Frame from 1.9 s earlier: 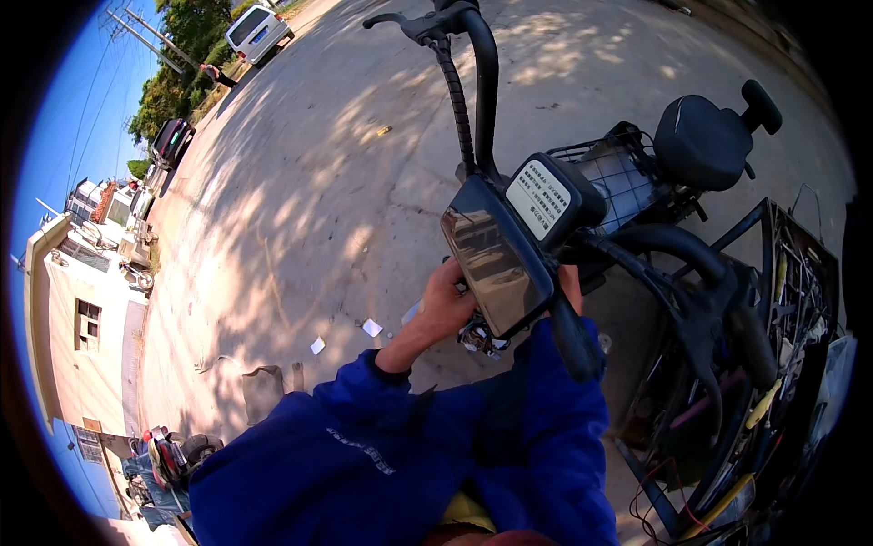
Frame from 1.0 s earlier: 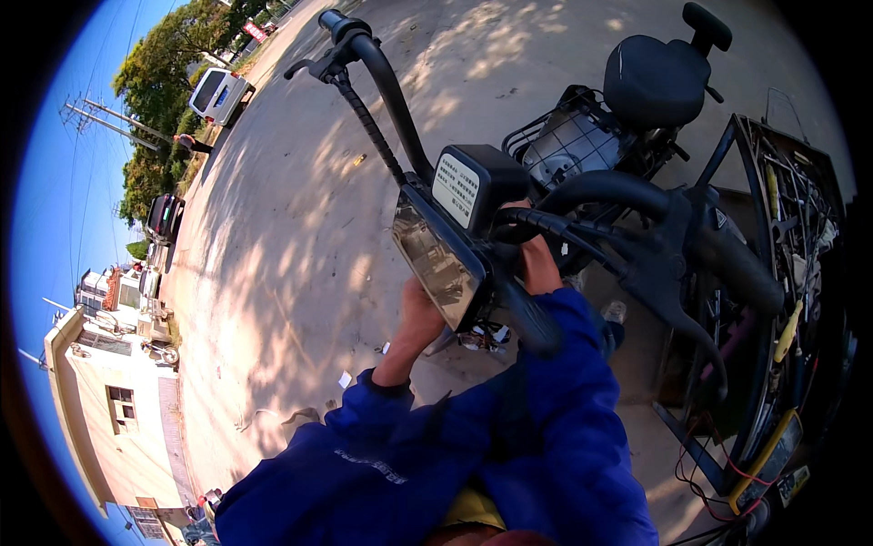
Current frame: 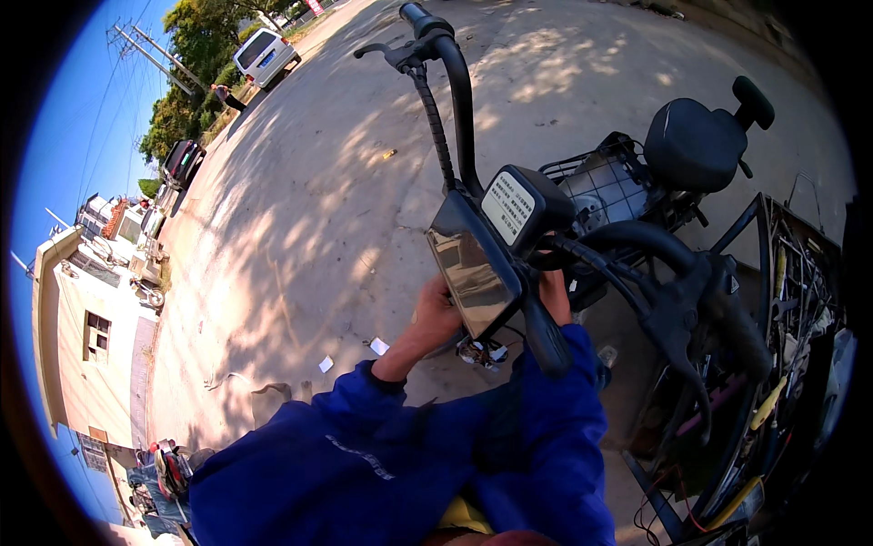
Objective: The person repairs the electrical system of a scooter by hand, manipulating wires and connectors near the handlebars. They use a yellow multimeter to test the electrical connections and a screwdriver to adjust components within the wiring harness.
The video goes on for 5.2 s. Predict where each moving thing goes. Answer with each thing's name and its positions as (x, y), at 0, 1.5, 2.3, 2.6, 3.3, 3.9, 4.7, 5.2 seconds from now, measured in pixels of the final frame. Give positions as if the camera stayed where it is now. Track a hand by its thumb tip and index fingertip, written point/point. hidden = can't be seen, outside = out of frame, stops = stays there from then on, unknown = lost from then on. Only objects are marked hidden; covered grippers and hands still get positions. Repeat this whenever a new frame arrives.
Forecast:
left hand: (484, 301)/(480, 278) (501, 293)/(491, 281) (501, 294)/(493, 282) (501, 294)/(495, 282) (500, 299)/(492, 283) (473, 286)/(471, 273) (480, 273)/(479, 258) (491, 290)/(492, 277)
right hand: (518, 251)/(516, 236) (708, 302)/(707, 251) (708, 283)/(700, 245) (594, 217)/(582, 202) (584, 227)/(565, 211) (665, 267)/(648, 228) (691, 273)/(689, 246) (532, 326)/(544, 309)

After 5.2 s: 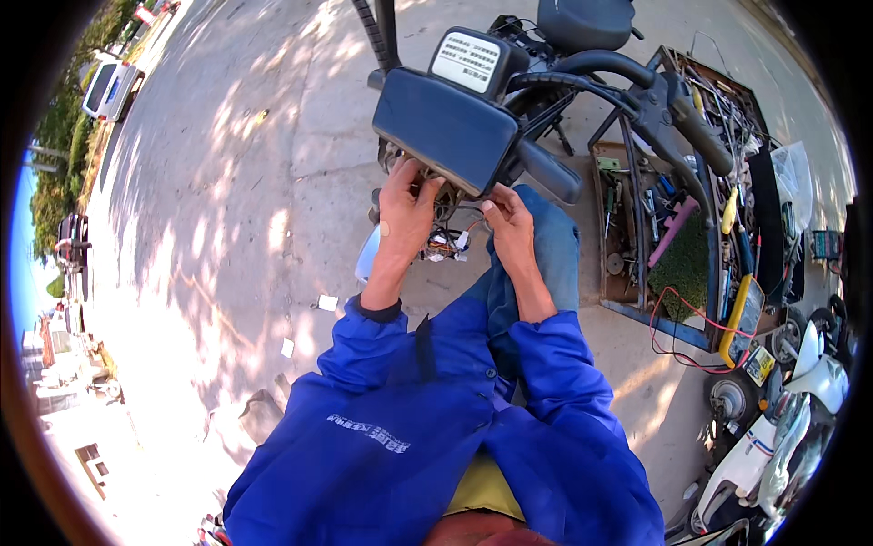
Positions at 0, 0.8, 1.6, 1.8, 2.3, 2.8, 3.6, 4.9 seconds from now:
left hand: (435, 180)/(430, 168) (442, 181)/(438, 163) (437, 258)/(431, 246) (437, 259)/(432, 251) (446, 263)/(442, 262) (439, 257)/(440, 256) (426, 256)/(432, 247) (431, 266)/(430, 241)
right hand: (484, 203)/(487, 185) (446, 259)/(459, 232) (462, 250)/(470, 240) (461, 249)/(467, 228) (455, 264)/(457, 256) (456, 263)/(460, 256) (462, 246)/(461, 250) (464, 238)/(464, 243)

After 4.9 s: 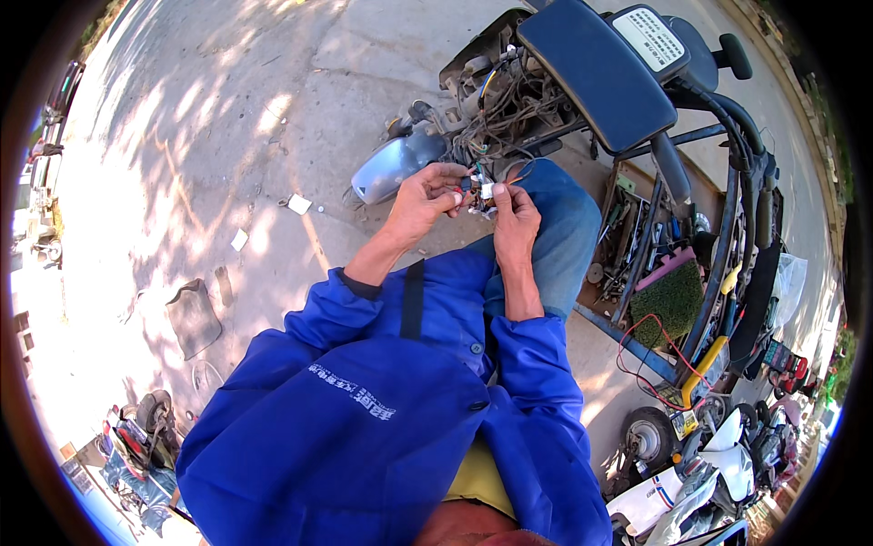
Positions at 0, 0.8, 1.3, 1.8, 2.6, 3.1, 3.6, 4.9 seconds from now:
wire bundle with white plastic connectors: (480, 191) (473, 187) (474, 186) (468, 188) (466, 185) (456, 174) (461, 176) (465, 167)
left hand: (458, 198)/(465, 172) (466, 196)/(465, 169) (468, 197)/(468, 172) (462, 201)/(458, 174) (457, 196)/(455, 180) (444, 182)/(445, 173) (450, 181)/(449, 167) (457, 174)/(456, 158)
right hand: (499, 186)/(492, 190) (482, 198)/(481, 189) (485, 198)/(485, 188) (477, 198)/(478, 189) (473, 196)/(474, 187) (463, 188)/(466, 179) (461, 191)/(467, 177) (468, 187)/(475, 180)

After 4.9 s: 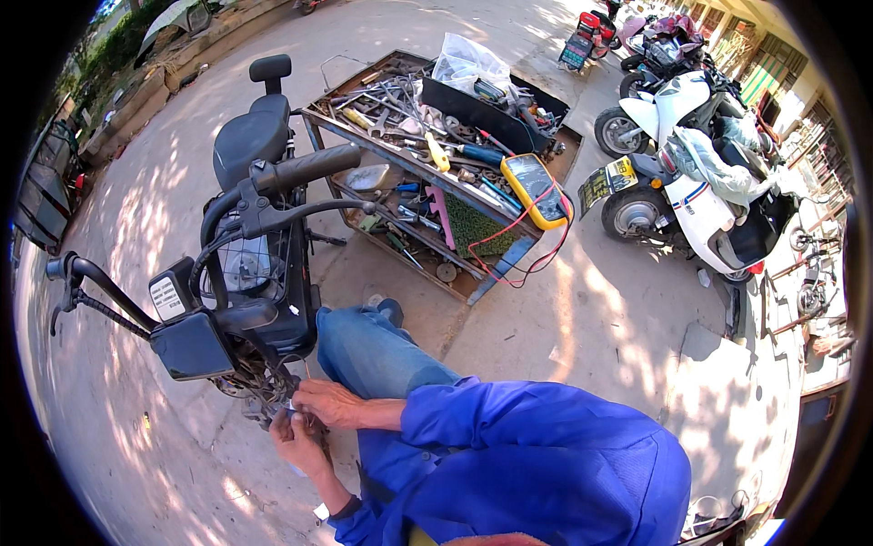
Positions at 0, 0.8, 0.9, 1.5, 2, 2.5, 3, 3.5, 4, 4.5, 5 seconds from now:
wire bundle with white plastic connectors: (291, 407) (290, 409) (291, 408) (293, 408) (293, 407) (292, 406) (291, 406) (292, 407) (308, 393) stops
left hand: (296, 414)/(284, 409) (300, 421)/(283, 411) (298, 421)/(281, 412) (300, 420)/(282, 412) (298, 420)/(279, 412) (294, 421)/(278, 416) (288, 422)/(273, 420) (298, 419)/(281, 415) (311, 407)/(292, 401) (313, 405)/(299, 399) (313, 407)/(300, 400)
right hand: (307, 411)/(301, 404) (306, 409)/(302, 404) (306, 408)/(302, 401) (305, 408)/(295, 393) (304, 407)/(295, 393) (304, 406)/(295, 391) (303, 405)/(296, 391) (306, 403)/(299, 389) (314, 385)/(306, 374) (318, 387)/(309, 378) (316, 392)/(308, 384)

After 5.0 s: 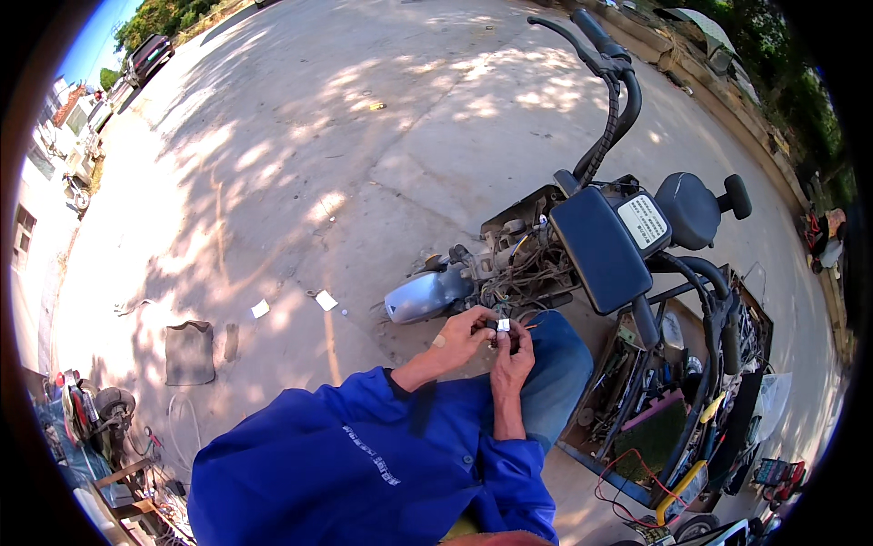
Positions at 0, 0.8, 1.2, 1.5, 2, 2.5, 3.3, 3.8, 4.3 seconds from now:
wire bundle with white plastic connectors: (501, 326) (497, 326) (495, 325) (496, 325) (496, 323) (493, 322) (485, 315) stops
left hand: (491, 333)/(495, 317) (492, 329)/(492, 316) (492, 325)/(490, 313) (493, 326)/(492, 305) (494, 326)/(490, 305) (490, 323)/(486, 304) (481, 317)/(477, 297) stops

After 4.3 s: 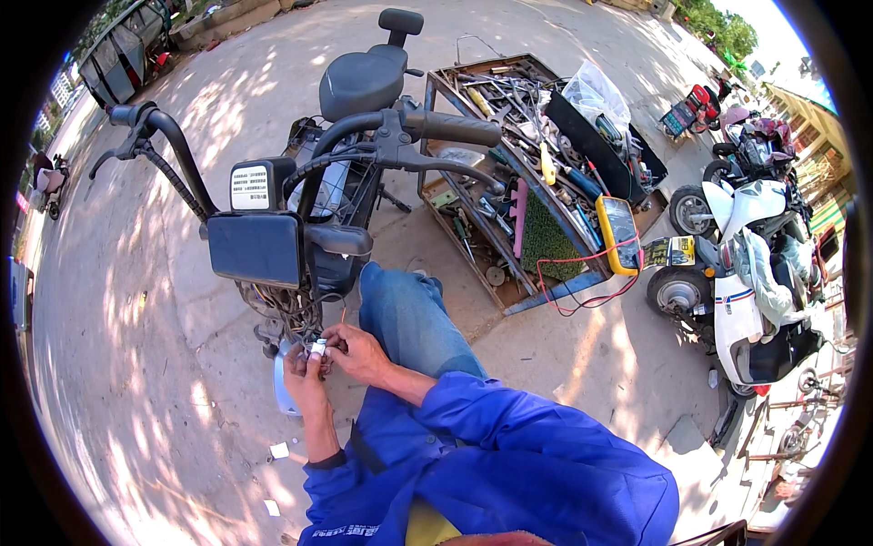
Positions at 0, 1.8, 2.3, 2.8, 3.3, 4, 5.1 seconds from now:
left hand: (313, 353)/(300, 344) (333, 354)/(317, 343) (336, 354)/(320, 347) (335, 353)/(318, 346) (332, 352)/(314, 340) (319, 355)/(310, 338) (316, 353)/(306, 346)

